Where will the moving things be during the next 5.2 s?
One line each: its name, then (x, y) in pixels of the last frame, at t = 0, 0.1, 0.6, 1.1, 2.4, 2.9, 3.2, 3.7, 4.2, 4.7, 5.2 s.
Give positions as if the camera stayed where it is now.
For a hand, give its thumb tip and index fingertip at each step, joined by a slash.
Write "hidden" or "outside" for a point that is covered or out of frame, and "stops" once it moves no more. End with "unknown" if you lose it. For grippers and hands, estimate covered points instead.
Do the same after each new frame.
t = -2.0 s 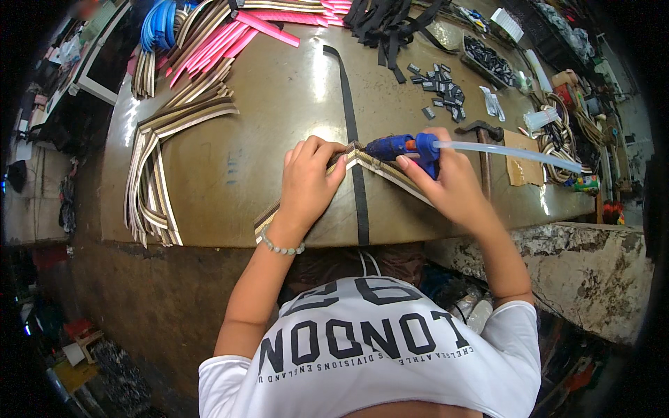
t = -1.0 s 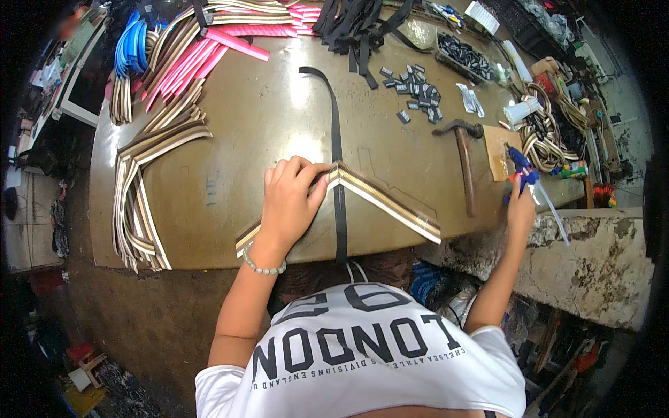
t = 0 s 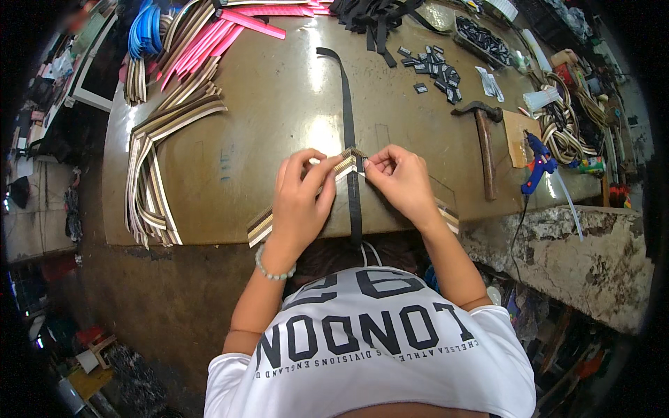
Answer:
claw hammer with wooden handle: (485, 144) (485, 144) (485, 144) (485, 144) (486, 141) (406, 158) (404, 169) (494, 152) stops
black ribbon strip: (350, 141) (350, 141) (350, 141) (352, 136) (347, 134) (345, 136) (345, 136) (377, 118) (366, 139) (352, 154) (361, 177)
left hand: (332, 179)/(336, 165) (331, 199)/(339, 182) (344, 209)/(344, 185) (344, 183)/(341, 174) (351, 168)/(348, 147) (309, 171)/(317, 150) (333, 178)/(326, 159) (346, 158)/(345, 163) (346, 160)/(341, 156) (338, 151)/(336, 143) (342, 155)/(349, 142)
right hand: (367, 164)/(373, 164) (365, 163)/(372, 164) (364, 165)/(367, 154) (359, 166)/(364, 157) (473, 136)/(490, 130) (398, 186)/(409, 173) (407, 189)/(419, 185) (411, 157)/(399, 156) (358, 169)/(358, 176) (364, 151)/(348, 121) (372, 209)/(358, 201)

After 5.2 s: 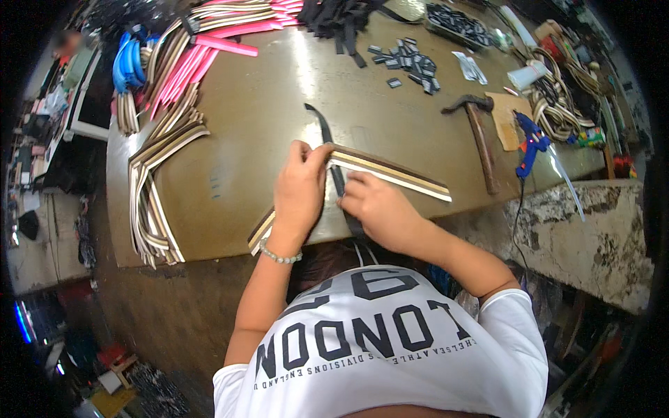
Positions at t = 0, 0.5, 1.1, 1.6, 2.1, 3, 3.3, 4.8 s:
blue hot glue gun: (532, 139) (535, 136) (374, 122) (379, 153) (521, 116) (538, 142) stops
V-shaped brown striped strap: (334, 155) (330, 154) (333, 154) (332, 154) (331, 153) (324, 143) stops
bunch of white labels: hidden hidden hidden hidden hidden (489, 61) (485, 65) (300, 197)
left hand: (323, 162)/(328, 148) (311, 176)/(312, 163) (317, 179)/(320, 164) (317, 178)/(320, 164) (316, 178)/(320, 163) (312, 168)/(313, 156) (316, 171)/(318, 161) (326, 181)/(329, 182)
right hand: (358, 211)/(343, 205) (527, 139)/(535, 149) (374, 135)/(386, 105) (381, 168)/(390, 132) (513, 126)/(516, 128) (491, 70)/(493, 70) (491, 70)/(493, 69) (347, 188)/(335, 171)

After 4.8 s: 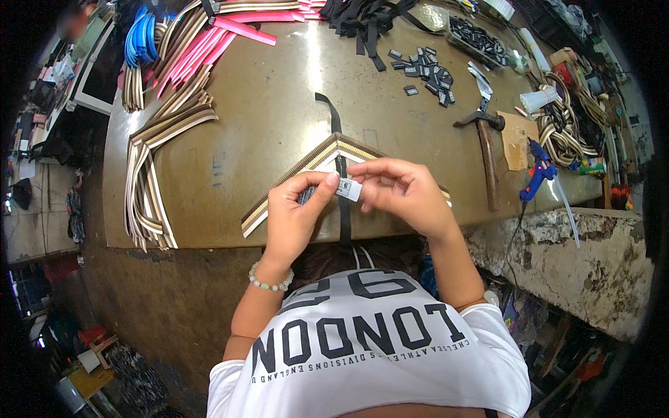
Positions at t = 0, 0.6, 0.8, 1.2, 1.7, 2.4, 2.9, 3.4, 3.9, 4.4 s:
claw hammer with wooden handle: (487, 155) (487, 155) (487, 155) (487, 155) (487, 155) (487, 155) (487, 155) (487, 155) (473, 152) (389, 194)
V-shaped brown striped strap: (338, 144) (338, 144) (338, 144) (336, 143) (336, 144) (345, 165) (346, 169) (347, 169) (344, 167) (342, 171)
black ribbon strip: (342, 167) (342, 167) (342, 167) (342, 167) (342, 167) (343, 196) (358, 163) (345, 124) stops
white printed label: (349, 189) (349, 184) (347, 185) (339, 155) (335, 153) (342, 169) (340, 171) stops
bunch of white labels: (306, 194) (303, 200) (301, 197) hidden hidden hidden hidden (324, 172) hidden hidden
left hand: (336, 181)/(337, 182) (339, 189)/(336, 184) (338, 186)/(335, 181) (330, 160)/(322, 162) (328, 155)/(320, 145) (334, 173)/(330, 166) (336, 174)/(333, 168) (346, 176)/(345, 156) (317, 173)/(321, 151) (331, 181)/(325, 161)
right hand: (357, 191)/(346, 172) (356, 191)/(350, 181) (354, 188)/(349, 183) (342, 151)/(348, 152) (339, 147)/(348, 143) (353, 245)/(340, 222) (361, 153)/(348, 147) (363, 110)/(364, 87) (458, 169)/(462, 175) (393, 208)/(406, 213)

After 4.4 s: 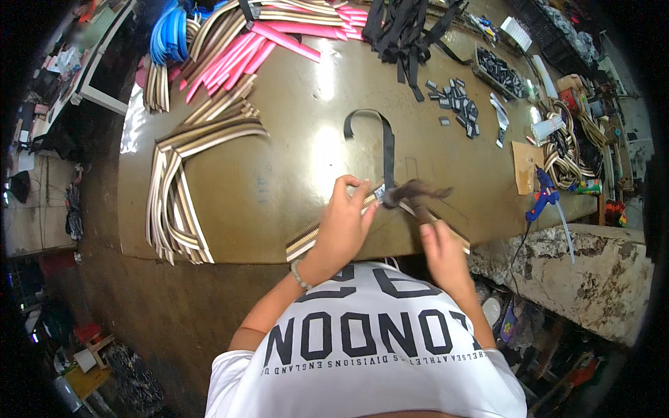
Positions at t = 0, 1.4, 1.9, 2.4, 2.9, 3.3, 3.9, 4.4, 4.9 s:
blue hot glue gun: (547, 191) (547, 191) (547, 191) (547, 191) (547, 191) (549, 175) (426, 172) (463, 144) (548, 186)
claw hammer with wooden handle: (423, 216) (503, 186) stops
black ribbon strip: hidden hidden (397, 163) (372, 153) (380, 164) (379, 162) (378, 163) (380, 161) (378, 150)
left hand: (373, 203)/(368, 183) (403, 83)/(391, 85) (393, 248)/(382, 253) (381, 246)/(378, 219) (380, 265)/(383, 241) (380, 256)/(381, 234) (382, 258)/(382, 234) (380, 258)/(377, 229) (174, 160)/(164, 159)
right hand: (426, 228)/(433, 232) (463, 166)/(463, 153) (407, 92)/(403, 93) (368, 78)/(373, 71) (528, 208)/(529, 220) (535, 179)/(540, 182) (424, 183)/(433, 158) (472, 158)/(476, 137) (524, 194)/(520, 207)

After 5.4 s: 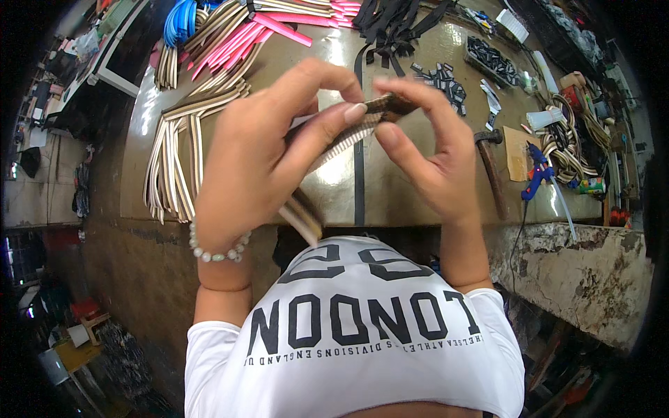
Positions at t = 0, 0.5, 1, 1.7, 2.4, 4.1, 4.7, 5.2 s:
blue hot glue gun: (540, 167) (540, 167) (540, 167) (541, 167) (402, 119) (541, 174) stops
black ribbon strip: (359, 152) (359, 152) (359, 152) (359, 152) (359, 152) (359, 152) (359, 152) (363, 130)
V-shaped brown striped strap: (366, 115) (356, 143) (357, 144) (356, 143) (359, 143) (362, 149) stops
small black label: hidden hidden hidden hidden hidden (364, 134) (352, 154) (355, 155)
left hand: (336, 113)/(331, 99) (349, 140)/(340, 135) (338, 157)/(329, 147) (344, 154)/(347, 144) (344, 151)/(344, 142) (353, 140)/(349, 140) (347, 152)/(338, 155) (350, 155)/(345, 152)
right hand: (387, 124)/(390, 99) (365, 147)/(369, 139) (364, 150)/(360, 141) (528, 171)/(540, 181) (392, 130)/(412, 112) (373, 141)/(372, 138) (379, 162)/(383, 154) (367, 229)/(355, 204)

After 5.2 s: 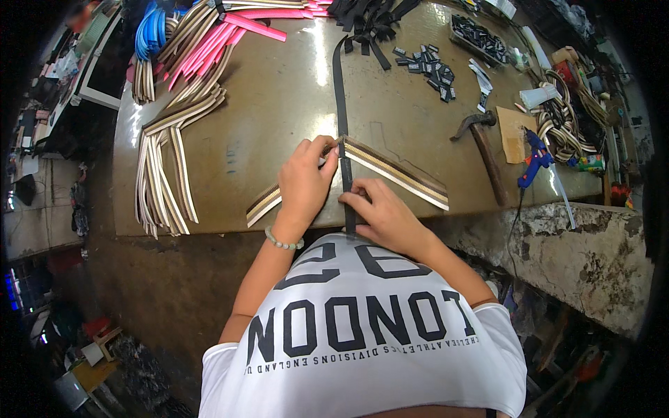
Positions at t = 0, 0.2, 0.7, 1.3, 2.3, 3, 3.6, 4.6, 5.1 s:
claw hammer with wooden handle: (486, 153) (486, 153) (486, 153) (486, 153) (477, 140) (462, 146) (474, 154) stops
black ribbon strip: (343, 127) (342, 129) (343, 121) (340, 114) (340, 108) (340, 108) (408, 120) (346, 150) (350, 170)
V-shaped brown striped strap: (345, 146) (345, 148) (347, 151) (342, 151) (347, 149) (346, 145) (354, 119) (341, 139) (350, 157)
left hand: (336, 151)/(330, 147) (336, 153)/(332, 147) (339, 152)/(333, 148) (337, 155)/(335, 141) (325, 159)/(324, 148) (333, 163)/(323, 145) (361, 165)/(358, 160) (336, 151)/(332, 135) (338, 157)/(351, 140)
right hand: (360, 225)/(345, 202) (361, 189)/(352, 175) (346, 133)/(352, 131) (365, 174)/(350, 152) (472, 154)/(476, 160) (462, 163)/(464, 168) (349, 129)/(347, 137) (350, 147)/(342, 132) (366, 198)/(349, 186)

